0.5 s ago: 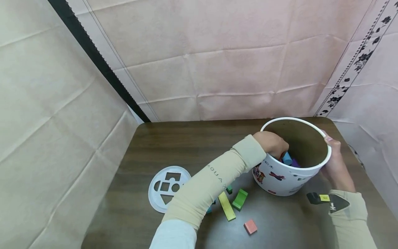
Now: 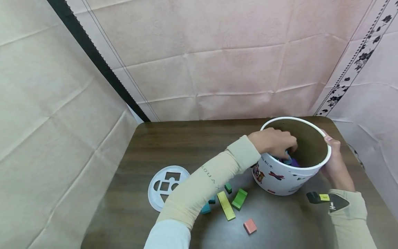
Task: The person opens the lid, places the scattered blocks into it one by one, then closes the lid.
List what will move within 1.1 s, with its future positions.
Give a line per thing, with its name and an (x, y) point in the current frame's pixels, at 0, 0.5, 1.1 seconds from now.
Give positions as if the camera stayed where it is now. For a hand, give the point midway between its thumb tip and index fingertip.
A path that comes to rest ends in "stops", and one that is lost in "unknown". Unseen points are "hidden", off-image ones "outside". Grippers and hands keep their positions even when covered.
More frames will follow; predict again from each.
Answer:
left hand: (287, 157) (264, 150) (243, 192)

